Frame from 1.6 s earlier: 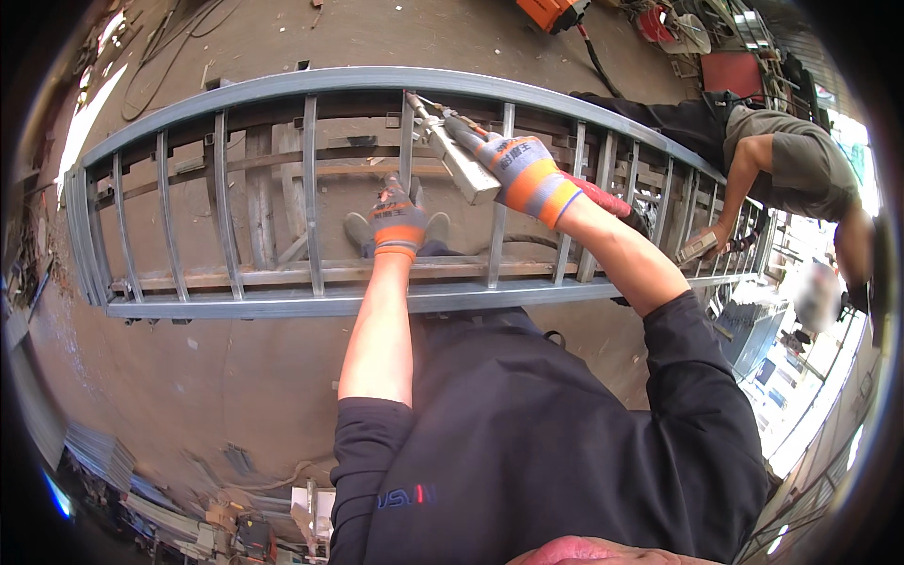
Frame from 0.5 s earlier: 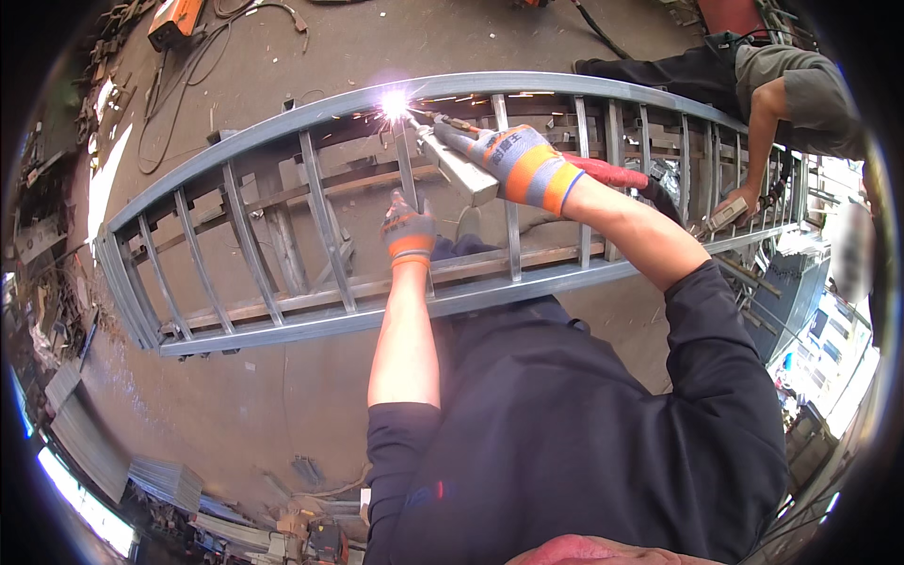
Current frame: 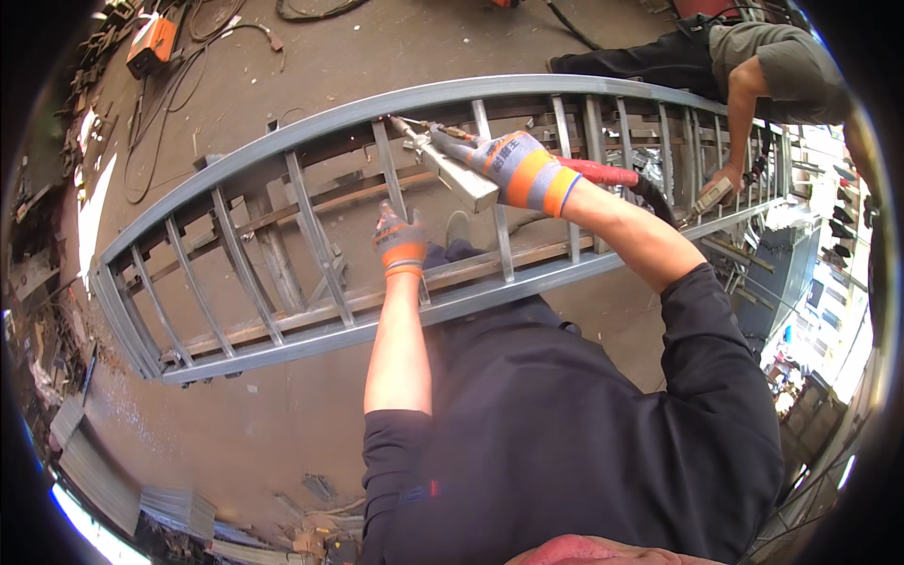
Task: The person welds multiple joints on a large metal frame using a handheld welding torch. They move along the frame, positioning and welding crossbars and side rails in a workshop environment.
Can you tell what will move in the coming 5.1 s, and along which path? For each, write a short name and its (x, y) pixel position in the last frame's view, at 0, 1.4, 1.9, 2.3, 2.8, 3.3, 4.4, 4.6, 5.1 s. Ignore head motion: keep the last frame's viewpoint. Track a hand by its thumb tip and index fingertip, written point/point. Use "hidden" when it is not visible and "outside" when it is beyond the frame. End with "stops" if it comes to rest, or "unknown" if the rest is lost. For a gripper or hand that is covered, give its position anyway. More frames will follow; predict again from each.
handheld welding torch: (460, 169) (524, 157) (529, 158) (530, 159) (533, 160) (539, 160) (754, 196) (782, 206) (629, 229)
black and red welding torch cable: (624, 178) (664, 188) (665, 189) (667, 191) (670, 190) (673, 191) (721, 384) (721, 354) (719, 291)
left hand: (415, 211)/(383, 204) (487, 185)/(459, 182) (489, 188)/(456, 184) (492, 189)/(455, 184) (490, 187)/(457, 183) (486, 188)/(454, 182) (597, 342)/(593, 324) (619, 353)/(613, 337) (662, 340)/(652, 328)
right hand: (491, 179)/(438, 131) (547, 172)/(511, 123) (552, 169)/(512, 121) (548, 172)/(514, 121) (550, 172)/(516, 121) (563, 170)/(527, 126) unknown

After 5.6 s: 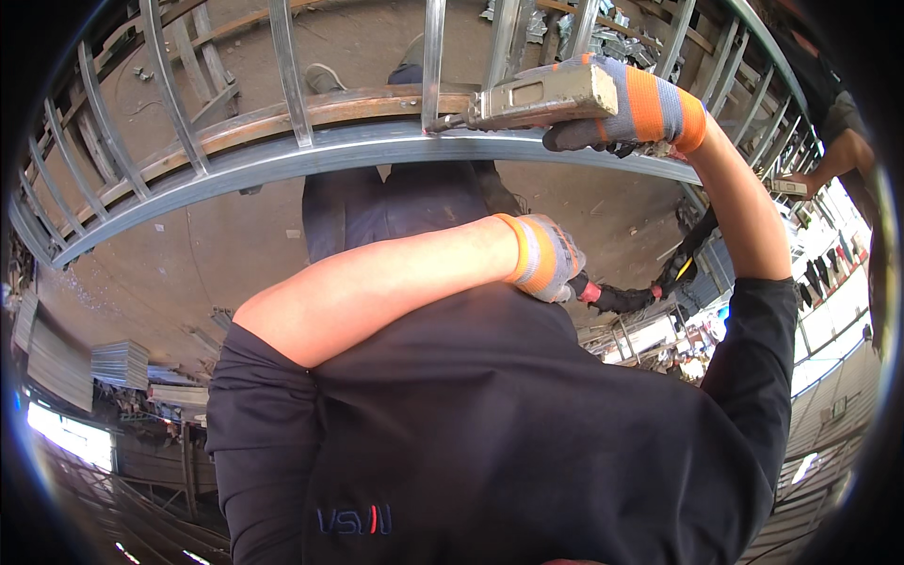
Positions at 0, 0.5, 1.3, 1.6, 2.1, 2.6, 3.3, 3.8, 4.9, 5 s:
handheld welding torch: (544, 100) (540, 96) (541, 95) (544, 96) (545, 76) (392, 90) (378, 87) (398, 83) (234, 119) (226, 122)
black and red welding torch cable: (678, 270) (681, 266) (683, 264) (683, 264) (671, 273) (628, 260) (617, 276) (622, 275) (478, 305) (466, 309)
left hand: (557, 297)/(553, 267) (559, 297)/(554, 266) (560, 296)/(555, 267) (558, 296)/(552, 268) (554, 305)/(543, 283) (533, 314)/(519, 298) (510, 323)/(505, 303) (508, 323)/(504, 302) (424, 346)/(425, 323) (417, 347)/(418, 325)
right hand: (559, 145)/(544, 122) (559, 142)/(541, 119) (558, 140)/(540, 117) (563, 142)/(544, 118) (560, 128)/(527, 94) (413, 138)/(398, 104) (403, 125)/(352, 111) (417, 127)/(397, 105) (254, 162)/(231, 139) (242, 164)/(223, 141)

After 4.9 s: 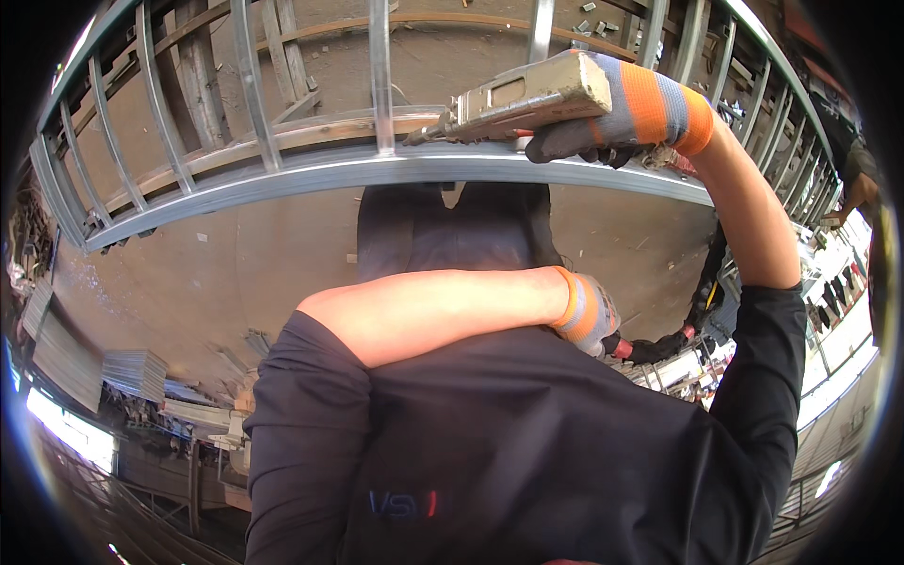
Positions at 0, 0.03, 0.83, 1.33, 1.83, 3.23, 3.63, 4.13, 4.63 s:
handheld welding torch: (525, 102) (517, 101) (500, 99) (504, 102) (519, 104) (334, 104) (340, 103) (355, 102) (223, 124)
black and red welding torch cable: (705, 294) (702, 296) (706, 278) (705, 279) (706, 282) (583, 318) (591, 307) (592, 309) (427, 330)
left hand: (600, 351)/(588, 334) (596, 352)/(583, 335) (594, 342)/(583, 326) (594, 344)/(581, 328) (595, 343)/(585, 326) (479, 372)/(484, 345) (476, 369)/(482, 342) (476, 364)/(474, 343) (403, 380)/(408, 355)
right hand: (549, 152)/(504, 120) (538, 149)/(493, 118) (515, 153)/(495, 121) (522, 151)/(500, 118) (534, 155)/(503, 127) (359, 154)/(335, 127) (353, 166)/(344, 134) (372, 159)/(366, 133) (244, 175)/(227, 145)

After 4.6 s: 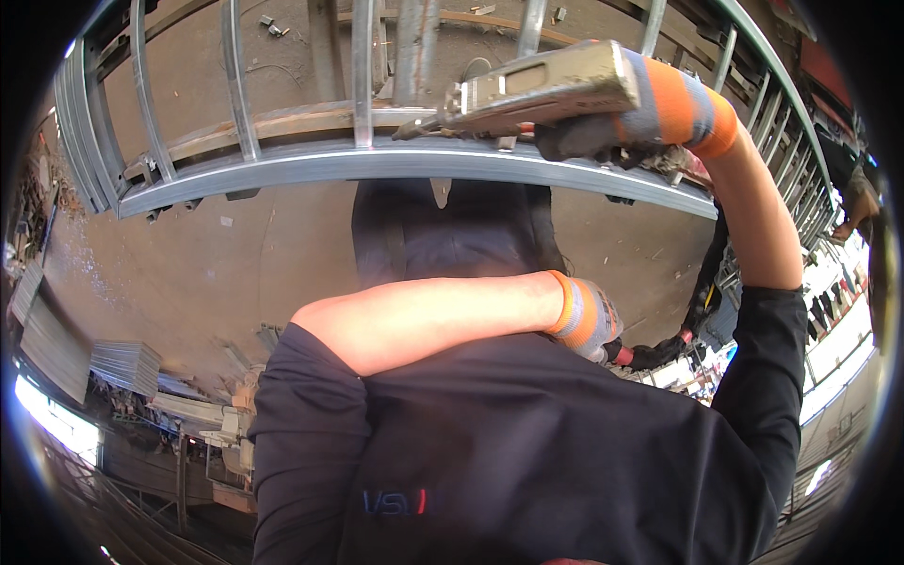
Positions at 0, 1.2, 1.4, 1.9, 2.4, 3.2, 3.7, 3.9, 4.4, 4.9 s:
handheld welding torch: (540, 92) (475, 94) (476, 93) (487, 92) (480, 66) (307, 92) (315, 94) (322, 94) (341, 95) (334, 86)
black and red welding torch cable: (703, 299) (681, 278) (681, 277) (681, 272) (658, 281) (547, 279) (546, 282) (553, 285) (558, 285) (549, 292)
left hand: (597, 356)/(584, 337) (578, 350)/(565, 334) (581, 349)/(569, 331) (585, 347)/(571, 332) (559, 355)/(552, 339) (475, 371)/(472, 352) (473, 369)/(470, 354) (474, 368)/(472, 353) (480, 371)/(468, 353) (466, 375)/(469, 357)
right hand: (567, 154)/(528, 113) (498, 149)/(467, 120) (498, 141)/(456, 115) (512, 144)/(453, 119) (505, 122)/(461, 83) (315, 150)/(295, 126) (327, 144)/(301, 124) (333, 153)/(320, 128) (353, 151)/(341, 124) (346, 135)/(324, 111)

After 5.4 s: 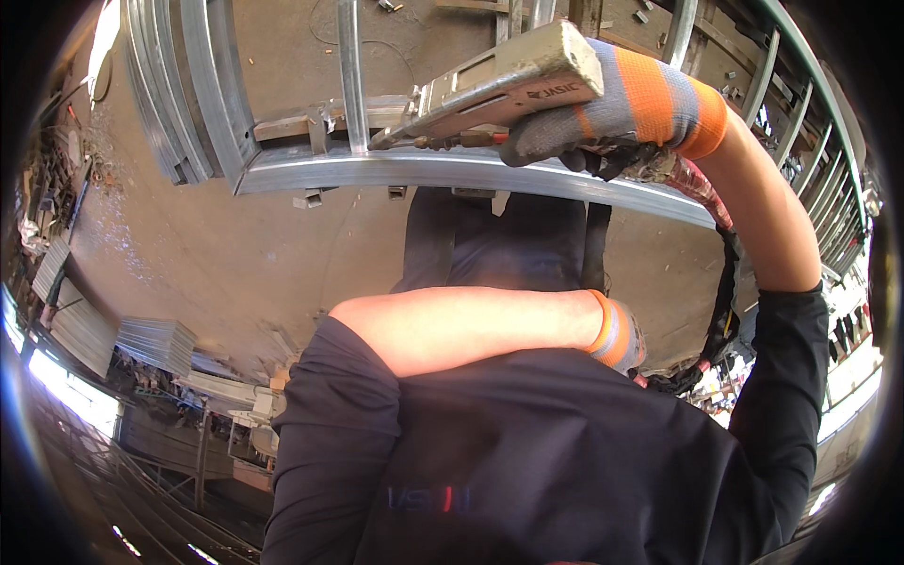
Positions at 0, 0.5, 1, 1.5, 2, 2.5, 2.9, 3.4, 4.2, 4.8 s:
handheld welding torch: (503, 88) (470, 91) (472, 93) (482, 96) (494, 96) (738, 254) (680, 351) (612, 352) (575, 311) (566, 334)
black and red welding torch cable: (722, 321) (711, 332) (710, 335) (709, 338) (714, 335) (659, 361) (614, 379) (669, 346) (568, 349) (562, 346)
left hand: (641, 396)/(612, 363) (624, 389)/(604, 364) (609, 383)/(613, 364) (606, 385)/(608, 363) (621, 386)/(605, 358) (524, 424)/(593, 413) unknown
right hand: (530, 150)/(485, 119) (495, 157)/(459, 123) (488, 157)/(445, 124) (497, 156)/(461, 127) (525, 152)/(475, 126) (701, 276)/(757, 179) (647, 364)/(718, 323) (594, 360)/(623, 347) (547, 309)/(564, 318) (534, 306)/(553, 316)

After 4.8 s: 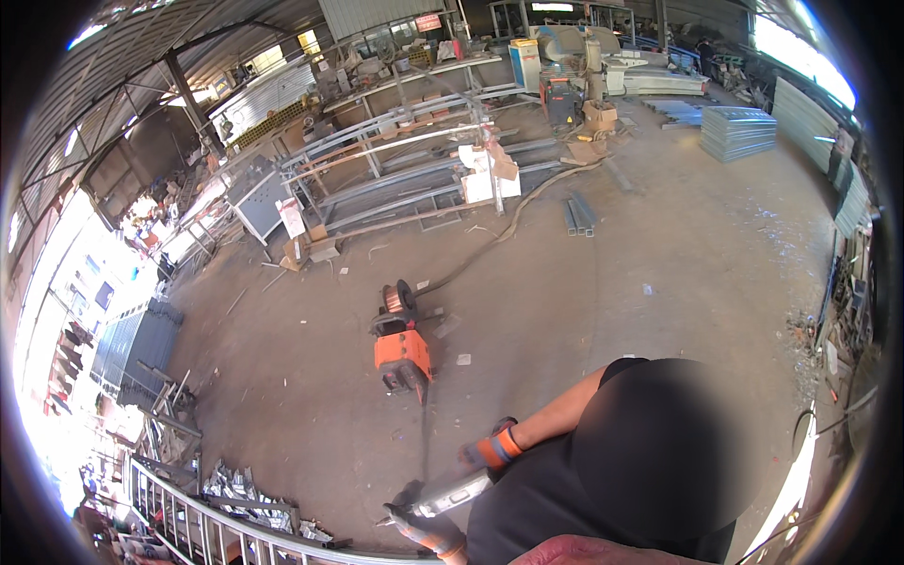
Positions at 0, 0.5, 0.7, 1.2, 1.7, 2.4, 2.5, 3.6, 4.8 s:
handheld welding torch: (452, 496) (451, 496) (456, 497) (461, 494) (428, 493) (451, 535) (461, 537) (496, 548) (514, 546)
black and red welding torch cable: (425, 445) (429, 446) (418, 449) (407, 479) (414, 542) (432, 543) (443, 541) hidden (453, 511)
left hand: (385, 510)/(409, 488) (397, 513)/(396, 493) (407, 518)/(407, 501) (458, 524)/(442, 534) (480, 520)/(457, 532) (515, 538)/(507, 563) (539, 551)/outside (678, 559)/(698, 546) (674, 555)/(703, 545)
right hand: (468, 478)/(451, 475) (472, 483)/(454, 479) (477, 487)/(459, 484) (475, 496)/(457, 499) (450, 492)/(428, 498) (464, 520)/(446, 538) (474, 526)/(456, 545) (514, 540)/(494, 563) (523, 530)/(507, 544)

